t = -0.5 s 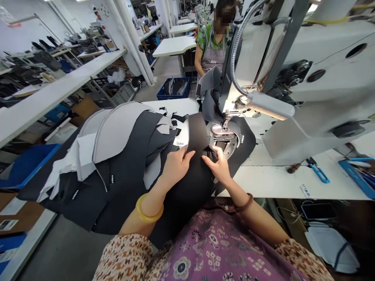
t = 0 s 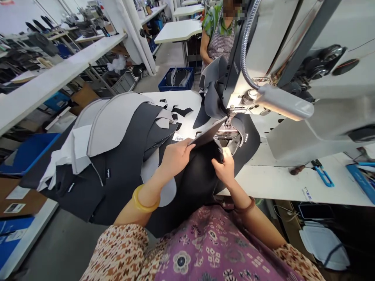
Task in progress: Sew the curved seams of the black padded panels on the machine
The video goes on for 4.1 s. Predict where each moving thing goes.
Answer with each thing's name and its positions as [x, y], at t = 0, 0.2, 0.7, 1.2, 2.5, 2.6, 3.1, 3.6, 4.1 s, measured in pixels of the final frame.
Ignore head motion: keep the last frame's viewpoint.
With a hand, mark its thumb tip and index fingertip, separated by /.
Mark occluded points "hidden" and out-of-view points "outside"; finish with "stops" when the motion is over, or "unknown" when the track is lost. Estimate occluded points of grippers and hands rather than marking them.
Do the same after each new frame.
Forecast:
black padded panel with grey backing: [196, 172] [197, 168] [210, 166] [212, 164] [222, 160] [223, 161] [222, 160] [223, 161] [222, 157]
left hand: [194, 143]/[193, 146] [192, 133]/[189, 138] [202, 133]/[200, 142] [203, 130]/[201, 134] [229, 139]/[230, 130] [229, 138]/[230, 130] [228, 137]/[230, 129] [228, 138]/[231, 131] [217, 136]/[217, 127]
right hand: [214, 158]/[216, 158] [215, 162]/[216, 160] [225, 146]/[225, 141] [225, 142]/[227, 138] [238, 124]/[246, 131] [238, 123]/[245, 130] [238, 121]/[243, 128] [238, 121]/[245, 130] [242, 128]/[247, 124]

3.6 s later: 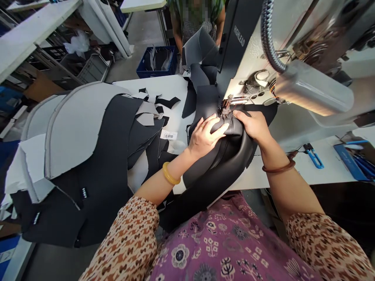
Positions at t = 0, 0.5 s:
left hand: [223, 134]/[227, 126] [211, 132]/[211, 122]
right hand: [233, 113]/[242, 122] [239, 121]/[243, 114]

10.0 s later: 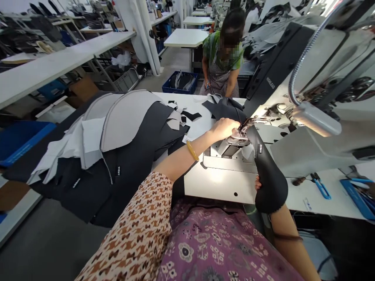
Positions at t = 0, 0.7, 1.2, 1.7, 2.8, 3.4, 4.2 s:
black padded panel with grey backing: [124, 131] [125, 128] [162, 158] [196, 166] [211, 173] [228, 172] [234, 167]
left hand: [233, 129]/[234, 133] [129, 123]/[115, 126] [157, 156]/[142, 164] [180, 189]/[176, 176] [215, 136]/[207, 141] [219, 131]/[216, 139] [238, 154]/[243, 140]

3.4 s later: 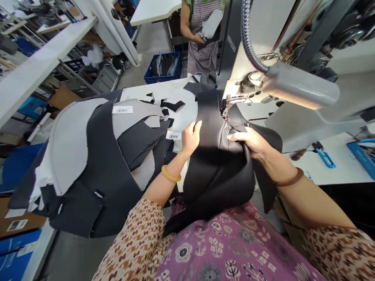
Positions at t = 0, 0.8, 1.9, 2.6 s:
black padded panel with grey backing: [217, 164] [221, 157] stops
left hand: [198, 122]/[197, 131] [222, 143]/[225, 127] [219, 135]/[227, 124] [224, 135]/[228, 125]
right hand: [227, 140]/[229, 135] [233, 121]/[245, 127] [233, 113]/[244, 118] [233, 113]/[244, 117]

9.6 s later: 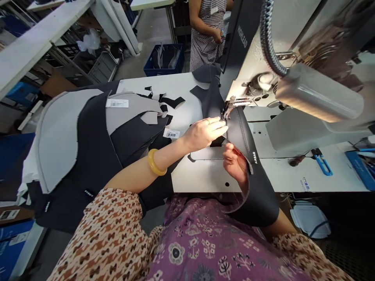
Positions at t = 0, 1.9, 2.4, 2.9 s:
black padded panel with grey backing: [67, 147] hidden hidden [156, 159]
right hand: [230, 147]/[230, 147] [238, 163]/[237, 163] [249, 165]/[247, 164] [211, 181]/[207, 170]

